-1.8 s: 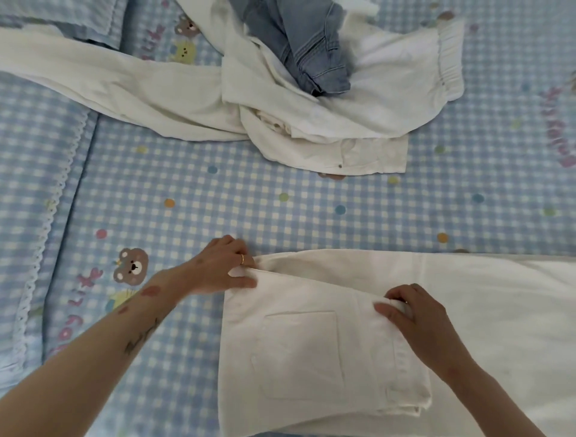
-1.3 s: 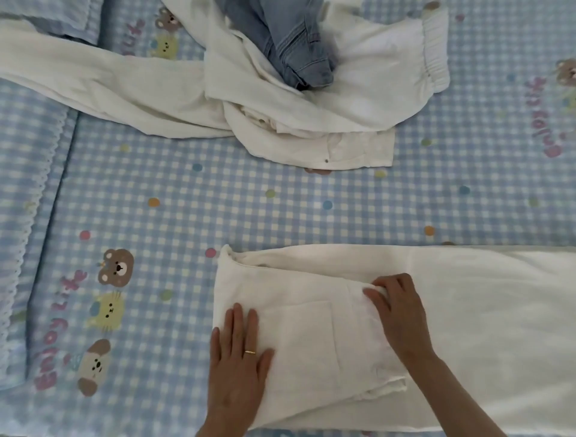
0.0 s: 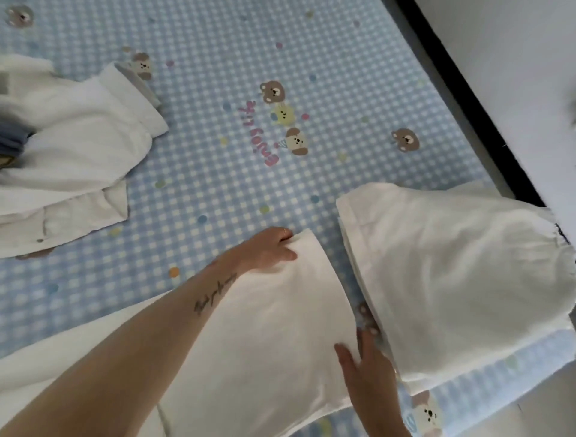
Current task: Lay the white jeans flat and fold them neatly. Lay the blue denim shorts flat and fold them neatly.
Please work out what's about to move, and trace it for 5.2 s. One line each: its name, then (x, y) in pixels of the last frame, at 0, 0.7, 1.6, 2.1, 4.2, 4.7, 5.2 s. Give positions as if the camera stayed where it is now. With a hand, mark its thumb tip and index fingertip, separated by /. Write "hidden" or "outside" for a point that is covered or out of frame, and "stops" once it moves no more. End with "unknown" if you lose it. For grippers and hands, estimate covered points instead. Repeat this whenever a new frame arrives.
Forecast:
white jeans: (252, 338) outside outside (256, 193) hidden hidden (375, 142)
blue denim shorts: (11, 142) (11, 142) (11, 142) (11, 142) outside outside (27, 346)
left hand: (294, 254)/(289, 250) outside outside (150, 206)/(139, 213) unknown
right hand: (338, 345)/(353, 324) outside (123, 392)/(138, 404) (352, 138)/(364, 157) outside outside outside

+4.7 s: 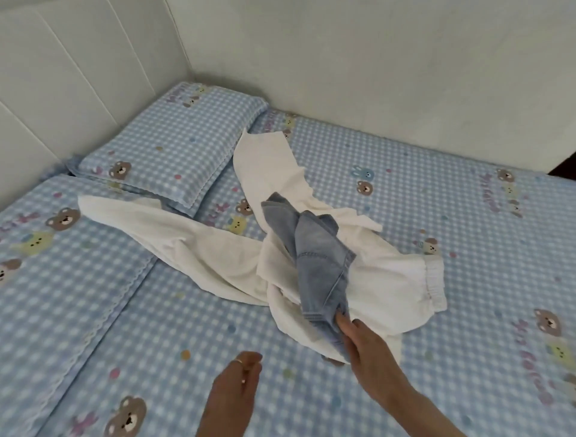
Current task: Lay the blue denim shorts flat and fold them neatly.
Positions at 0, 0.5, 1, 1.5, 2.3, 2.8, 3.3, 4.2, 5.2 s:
blue denim shorts: (317, 266) (279, 427) outside outside outside outside (512, 412) outside outside
left hand: (255, 366)/(263, 361) outside outside (261, 365)/(243, 344) (297, 348)/(309, 305) (328, 320)/(333, 321) (362, 415)/(405, 421) outside outside
right hand: (342, 330)/(326, 308) outside outside (359, 417)/(362, 381) outside outside outside outside outside

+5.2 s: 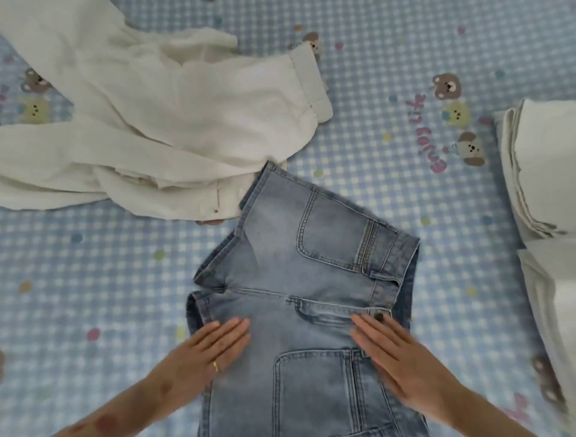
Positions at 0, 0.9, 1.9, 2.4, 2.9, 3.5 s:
blue denim shorts: (306, 302) (314, 269) (314, 246) (317, 245) (497, 195) outside
left hand: (208, 353)/(245, 327) (220, 241)/(215, 252) (293, 235)/(290, 206) (242, 241)/(229, 228) (410, 191)/(406, 188) (571, 187)/(540, 147)
right hand: (370, 360)/(352, 322) (439, 289)/(434, 304) (356, 244)/(367, 225) (383, 260)/(426, 242) outside outside

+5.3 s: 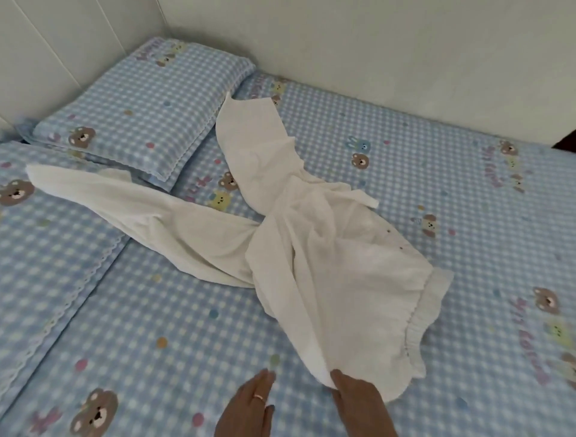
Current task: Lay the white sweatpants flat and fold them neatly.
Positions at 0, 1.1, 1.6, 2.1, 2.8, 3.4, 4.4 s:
white sweatpants: hidden (374, 368) hidden hidden hidden outside (156, 426)

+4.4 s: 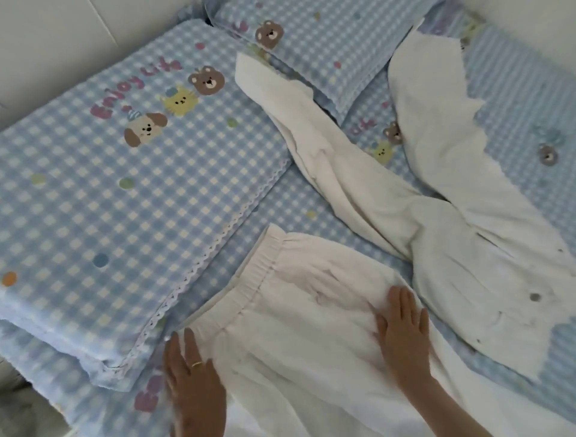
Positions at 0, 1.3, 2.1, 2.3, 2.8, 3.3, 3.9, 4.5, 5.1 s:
white sweatpants: (324, 360) (431, 299) (424, 374) (474, 418) outside (476, 427) outside outside outside
left hand: (209, 344)/(190, 337) (425, 246)/(424, 229) outside outside outside outside outside outside outside
right hand: (383, 309)/(394, 298) (529, 326)/(533, 301) outside outside outside outside outside outside outside

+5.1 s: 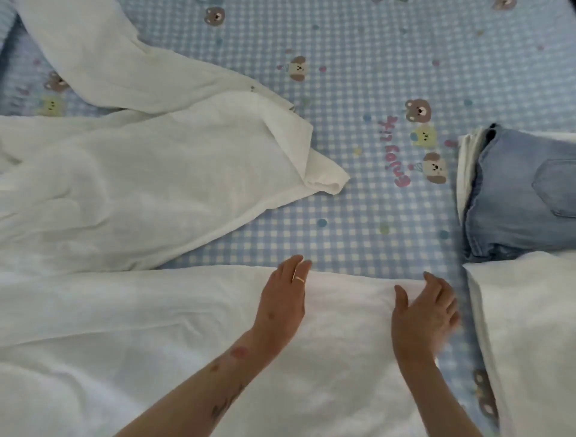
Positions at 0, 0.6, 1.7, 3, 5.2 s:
white sweatpants: (148, 279) (133, 260) (55, 228) (86, 359) (245, 374)
left hand: (297, 283)/(306, 262) (32, 413)/(26, 380) outside outside outside/(304, 419)
right hand: (401, 287)/(423, 279) (181, 315)/(191, 279) (79, 145)/(85, 141) outside outside

